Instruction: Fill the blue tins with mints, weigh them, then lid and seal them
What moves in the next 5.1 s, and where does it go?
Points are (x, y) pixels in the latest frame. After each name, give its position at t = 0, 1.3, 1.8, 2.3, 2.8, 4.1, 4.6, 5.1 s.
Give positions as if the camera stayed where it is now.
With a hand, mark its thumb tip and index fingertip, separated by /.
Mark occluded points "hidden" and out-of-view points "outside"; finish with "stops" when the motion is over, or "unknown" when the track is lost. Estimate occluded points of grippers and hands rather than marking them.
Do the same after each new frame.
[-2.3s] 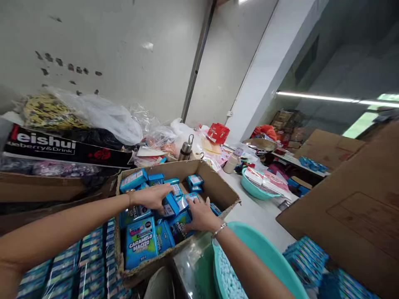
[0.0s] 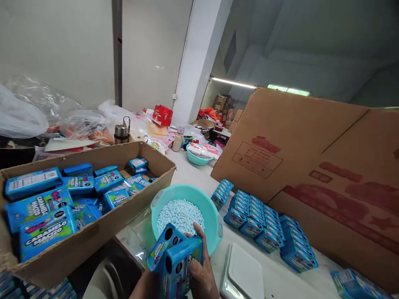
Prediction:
blue mint tin: (163, 245) hidden (161, 202) (186, 207) (184, 207) (170, 200) (168, 200) (163, 196)
blue mint tin: (181, 266) hidden (150, 215) (185, 216) (183, 216) (170, 212) (170, 209) (165, 206)
right hand: (197, 260)/(196, 227) (163, 236)/(165, 233) (180, 209)/(181, 212) unknown

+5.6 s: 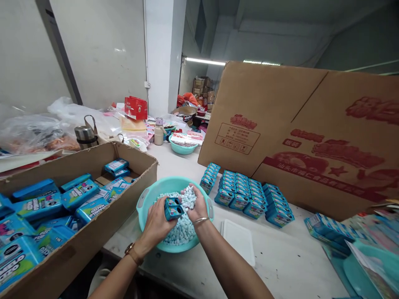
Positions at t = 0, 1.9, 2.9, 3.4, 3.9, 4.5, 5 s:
blue mint tin: (173, 203) (170, 201) (168, 200) (173, 201) (167, 203) (160, 207) (158, 199)
blue mint tin: (174, 213) (169, 211) (168, 210) (173, 210) (165, 214) (155, 220) (155, 211)
right hand: (192, 186)/(191, 185) (169, 227)/(173, 215) unknown

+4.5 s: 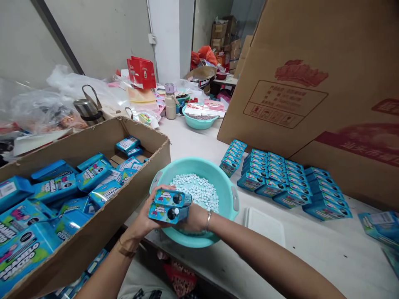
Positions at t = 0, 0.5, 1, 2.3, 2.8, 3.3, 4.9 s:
blue mint tin: (172, 199) (170, 188) (188, 190) (188, 191) (176, 210) (245, 230) (277, 222)
blue mint tin: (167, 213) (172, 201) (189, 197) (186, 200) (169, 223) (222, 238) hidden
left hand: (173, 223)/(170, 190) (177, 211)/(168, 181) (187, 209)/(184, 185) (198, 218)/(188, 186) (173, 242)/(173, 199) (252, 280)/(238, 214) unknown
right hand: (176, 225)/(172, 212) (181, 221)/(182, 219) (212, 181)/(211, 183) (203, 178)/(196, 175) (207, 197)/(203, 194) (310, 235)/(295, 229) (176, 223)/(181, 211)

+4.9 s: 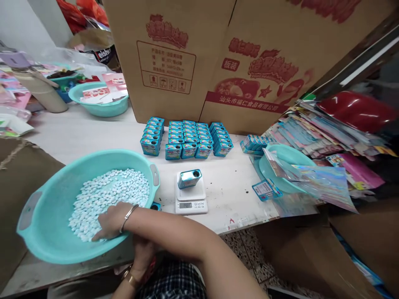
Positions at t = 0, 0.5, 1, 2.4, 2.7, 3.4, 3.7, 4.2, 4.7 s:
blue mint tin: (190, 179) (190, 179) (190, 179) (190, 179) (190, 179) (192, 176) (196, 176) (185, 167) (197, 176)
blue mint tin: hidden (159, 202) hidden (154, 220) stops
handful of pale blue mints: hidden (103, 202) (195, 170) (232, 167) (238, 180) (225, 184) (213, 185) (207, 184) (215, 185)
right hand: (88, 244)/(102, 223) (90, 189)/(102, 201) (193, 155)/(192, 159) (231, 160)/(234, 163) (237, 174)/(239, 176) (225, 174)/(228, 176) (216, 177)/(217, 176) (207, 173)/(208, 173) (218, 176)/(219, 174)

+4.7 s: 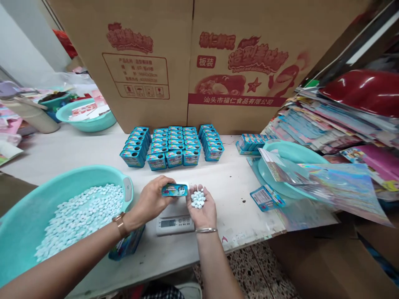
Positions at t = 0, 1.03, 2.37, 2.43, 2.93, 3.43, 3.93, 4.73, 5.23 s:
blue mint tin: (175, 191) (175, 195) (177, 193) (174, 194) (166, 196) (166, 196) (172, 195) (166, 199) (209, 180)
handful of pale blue mints: (198, 199) (212, 195) (191, 182) (196, 181) (219, 197) (218, 200) (220, 208) (222, 220) (233, 230)
left hand: (174, 194)/(176, 186) (67, 250)/(65, 236) (179, 201)/(178, 184) (175, 203)/(174, 182) (128, 222)/(126, 198) (145, 217)/(145, 192) (173, 202)/(172, 183) (166, 201)/(163, 175) (209, 184)/(209, 178)
right hand: (202, 188)/(202, 187) (213, 180)/(212, 181) (196, 164)/(192, 167) (199, 165)/(197, 168) (221, 182)/(221, 183) (219, 184)/(219, 185) (177, 188)/(176, 185) (220, 205)/(216, 199) (229, 213)/(224, 208)

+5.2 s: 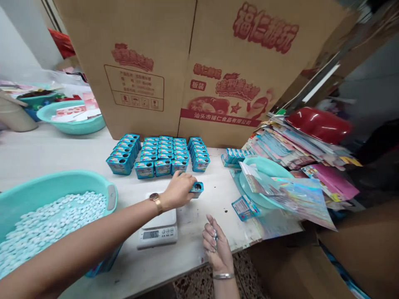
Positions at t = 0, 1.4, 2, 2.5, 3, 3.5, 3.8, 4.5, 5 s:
blue mint tin: (195, 189) (201, 197) stops
blue mint tin: (105, 262) (112, 261) (150, 214) (161, 206) (163, 205) (163, 206) (155, 209) (156, 207) (158, 207)
handful of pale blue mints: (214, 238) (166, 248) (197, 234) (187, 199) (168, 195) (170, 192) (190, 195) (195, 207) (193, 212)
left hand: (195, 193)/(195, 187) (106, 273)/(104, 253) (145, 221)/(142, 197) (163, 216)/(160, 188) (165, 213)/(166, 201) (165, 212)/(166, 200) (154, 224)/(152, 197) (114, 271)/(118, 250) (148, 212)/(154, 205)
right hand: (212, 222)/(207, 217) (163, 230)/(159, 225) (197, 217)/(197, 218) (190, 183)/(188, 189) (175, 177)/(172, 185) (174, 176)/(172, 185) (191, 183)/(191, 189) (198, 196)/(197, 201) (196, 200)/(195, 206)

